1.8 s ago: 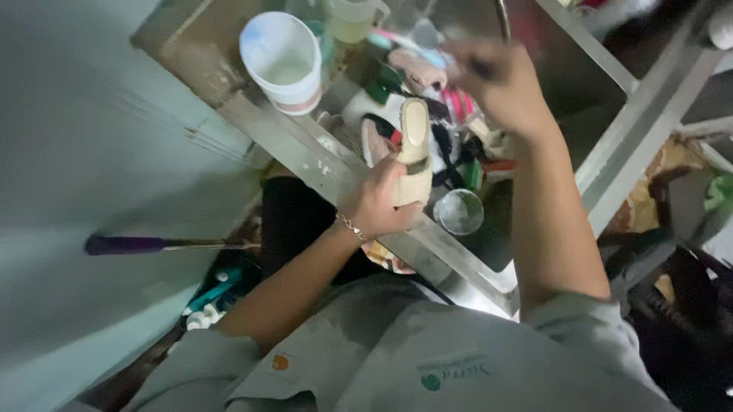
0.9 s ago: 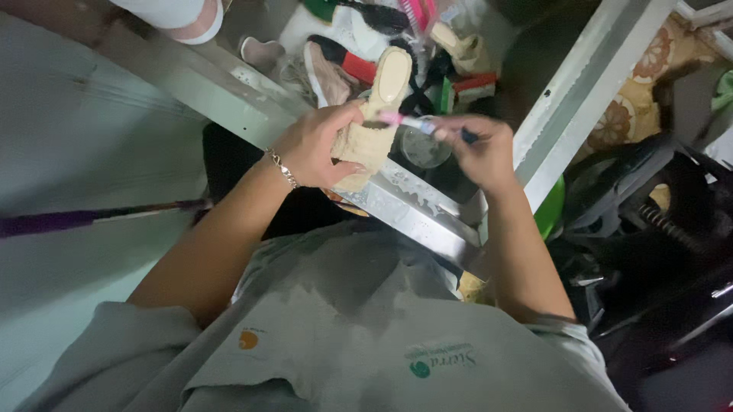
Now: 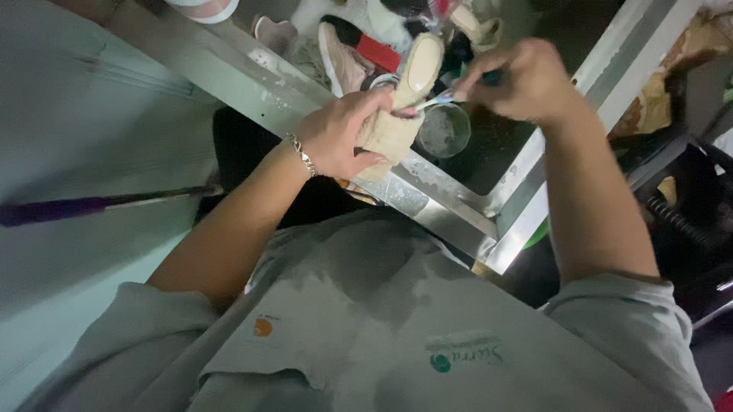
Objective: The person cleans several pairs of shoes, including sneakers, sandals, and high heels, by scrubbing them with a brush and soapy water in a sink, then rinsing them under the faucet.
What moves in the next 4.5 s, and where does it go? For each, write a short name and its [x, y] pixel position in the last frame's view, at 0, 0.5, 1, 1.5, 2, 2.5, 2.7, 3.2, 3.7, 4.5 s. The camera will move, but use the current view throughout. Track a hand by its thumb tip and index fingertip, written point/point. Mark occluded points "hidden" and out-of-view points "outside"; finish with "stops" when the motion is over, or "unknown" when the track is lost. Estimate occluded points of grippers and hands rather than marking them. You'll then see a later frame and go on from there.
pink and blue toothbrush: [444, 97] [437, 115] [448, 108] outside outside [428, 66] [443, 92] [430, 155] [467, 137] [436, 175]
cream slide sandal: [401, 109] [406, 118] [408, 113] [346, 99] [355, 133] [334, 118] [340, 127] [341, 118] [374, 53] [355, 125]
left hand: [382, 165]/[386, 111] [380, 200]/[394, 115] [385, 193]/[390, 110] [373, 141]/[355, 142] [378, 164]/[370, 163] [365, 139]/[367, 114] [359, 145]/[360, 114] [359, 125]/[362, 104] [402, 83]/[413, 85] [380, 136]/[371, 112]
right hand: [454, 99]/[452, 97] [433, 128]/[430, 124] [461, 115]/[463, 109] outside outside outside [457, 109]/[460, 118] [441, 161]/[445, 156] [477, 149]/[476, 142] [443, 176]/[446, 185]

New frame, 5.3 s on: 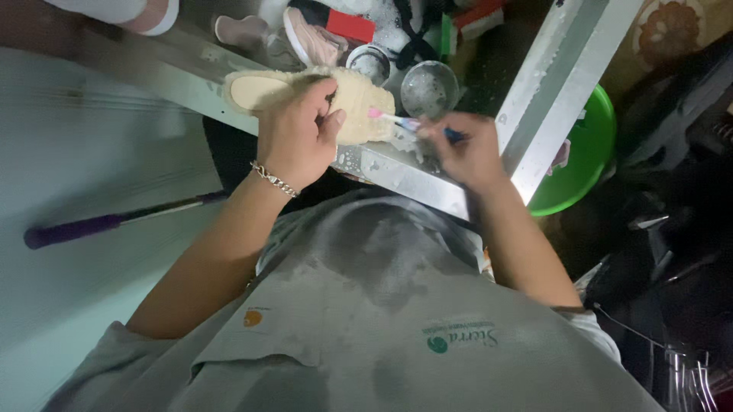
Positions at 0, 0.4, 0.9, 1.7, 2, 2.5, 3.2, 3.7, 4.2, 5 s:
pink and blue toothbrush: [412, 125] [408, 142] [414, 125] [407, 142] [409, 145] [409, 121] [385, 118] [406, 131] [392, 117] [492, 128]
cream slide sandal: [312, 103] [313, 100] [312, 97] [312, 100] [315, 99] [314, 97] [313, 100] [317, 98] [315, 93] outside
left hand: [343, 110]/[333, 85] [343, 108]/[335, 83] [344, 111]/[335, 88] [345, 115]/[336, 89] [344, 112]/[337, 88] [344, 112]/[338, 89] [343, 124]/[334, 97] [346, 119]/[336, 93] [347, 116]/[336, 85] outside
right hand: [416, 130]/[421, 139] [411, 137]/[419, 147] [420, 131]/[426, 141] [412, 142]/[417, 150] [418, 139]/[422, 149] [410, 125]/[414, 135] [389, 122]/[398, 132] [410, 127]/[418, 137] [398, 125]/[402, 132] [505, 145]/[506, 139]

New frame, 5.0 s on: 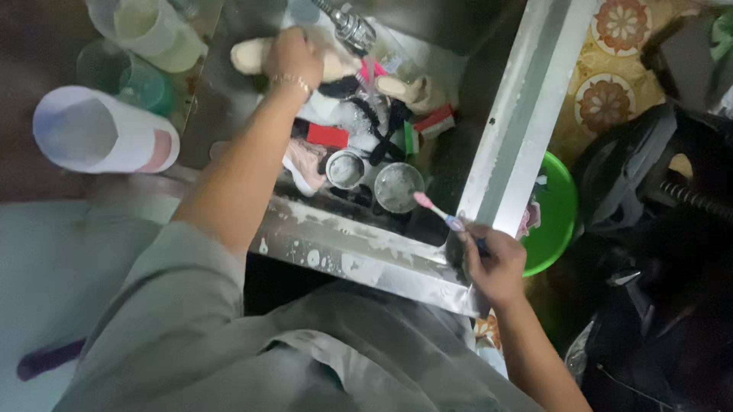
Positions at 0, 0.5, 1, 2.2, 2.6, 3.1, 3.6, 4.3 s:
pink and blue toothbrush: [452, 222] [460, 217] [465, 198] [429, 174] [411, 185] [425, 189] [287, 82] [105, 114]
cream slide sandal: [295, 59] [327, 11] stops
pink sneaker: hidden [296, 59] [311, 58] [376, 177] [345, 195] [310, 169] [281, 122] [299, 145]
left hand: [315, 52]/[315, 50] [341, 52]/[335, 64] [330, 63]/[323, 63] [354, 280]/[337, 256] [308, 216]/[337, 198] [315, 204]/[287, 154] [267, 129]/[285, 115] [275, 124]/[285, 118]
right hand: [466, 237]/[466, 230] [472, 231]/[476, 221] [475, 211]/[479, 206] [387, 220]/[393, 177] [368, 241]/[384, 184] [415, 209]/[401, 216] [302, 103]/[313, 83] [141, 111]/[134, 106]

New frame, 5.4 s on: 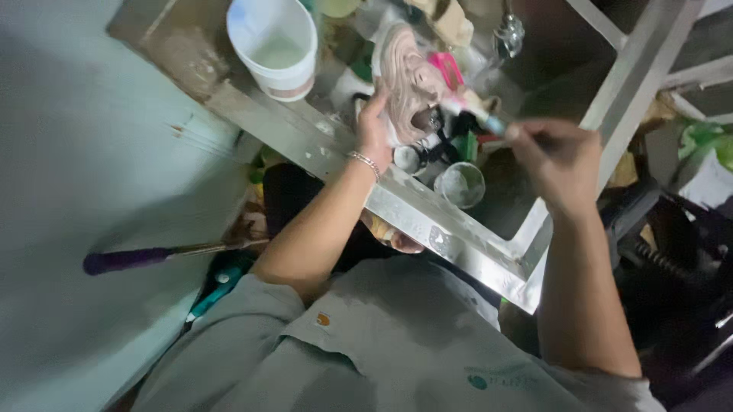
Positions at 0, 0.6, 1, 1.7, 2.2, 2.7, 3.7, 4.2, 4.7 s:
pink and blue toothbrush: [490, 121] [465, 151] [459, 164] [461, 164] [454, 174] [456, 175] [474, 153] [442, 168] [519, 209]
pink sneaker: [409, 82] [428, 106] [428, 108] [430, 110] [431, 112] [432, 114] [429, 116] [428, 107] [394, 61]
left hand: [385, 83]/[399, 76] [415, 95]/[426, 95] [414, 94]/[423, 90] [416, 90]/[424, 89] [417, 93]/[409, 114] [420, 95]/[411, 111] [417, 91]/[420, 106] [415, 88]/[420, 101] [385, 38]/[368, 36]
right hand: [508, 126]/[508, 126] [484, 163]/[473, 162] [484, 171]/[468, 171] [475, 167]/[468, 169] [460, 177]/[461, 185] [465, 177]/[465, 181] [479, 154]/[472, 161] [465, 178]/[456, 178] [526, 220]/[526, 219]

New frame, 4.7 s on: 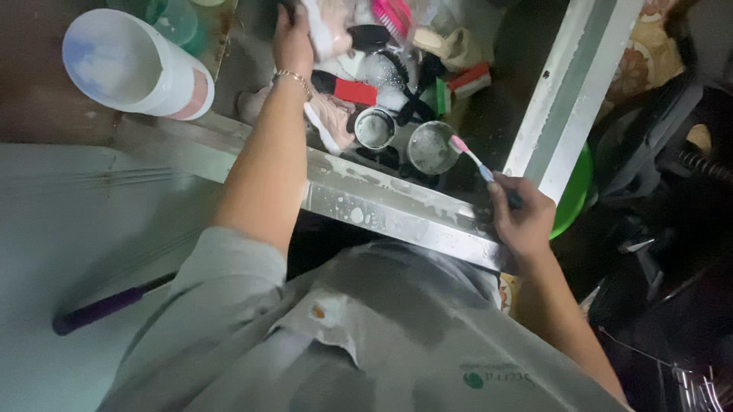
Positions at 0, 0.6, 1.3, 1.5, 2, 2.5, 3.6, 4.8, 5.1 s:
pink and blue toothbrush: [486, 172] [481, 132] [524, 160] [522, 158] [524, 147] [523, 142] [527, 130] [406, 147] [382, 114]
pink sneaker: [325, 25] [339, 1] stops
pink sneaker: [331, 121] [314, 98] [352, 62] [385, 61] outside [475, 6] stops
small grey insole: hidden hidden hidden hidden hidden hidden hidden [366, 154] [313, 131]
left hand: [299, 6]/[287, 6] [328, 83]/[284, 81] [363, 40]/[338, 43] [393, 25]/[385, 41] outside/[426, 7] [383, 55]/[381, 53] [353, 74]/[322, 65] [366, 154]/[358, 122] [323, 128]/[290, 111]
right hand: [495, 183]/[496, 181] [486, 153]/[489, 147] [533, 175]/[536, 167] [530, 175]/[533, 167] [532, 164]/[537, 155] [533, 159]/[539, 149] [535, 144]/[536, 138] [406, 167]/[403, 164] [389, 133]/[384, 123]

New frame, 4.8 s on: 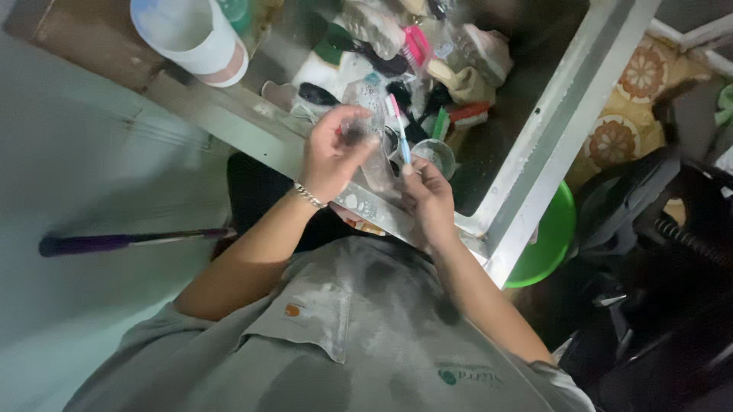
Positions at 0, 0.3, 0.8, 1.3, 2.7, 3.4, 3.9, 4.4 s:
pink and blue toothbrush: [404, 147] [389, 115] [213, 15] hidden [298, 105] [300, 149] [278, 70] hidden
small grey insole: [369, 143] [326, 120] [269, 112] [245, 124] [264, 129] [260, 120] [259, 126] [245, 126]
left hand: [369, 143]/[367, 114] [335, 118]/[309, 101] [287, 140]/[273, 106] [264, 155]/[248, 123] [276, 148]/[255, 119] [272, 157]/[255, 113] [269, 163]/[253, 113] [259, 164]/[249, 112]
right hand: [401, 163]/[399, 162] [392, 132]/[389, 124] [226, 16]/[234, 13] [221, 13]/[223, 0] [310, 111]/[310, 110] [311, 148]/[309, 138] [294, 81]/[295, 79] [214, 22]/[211, 14]

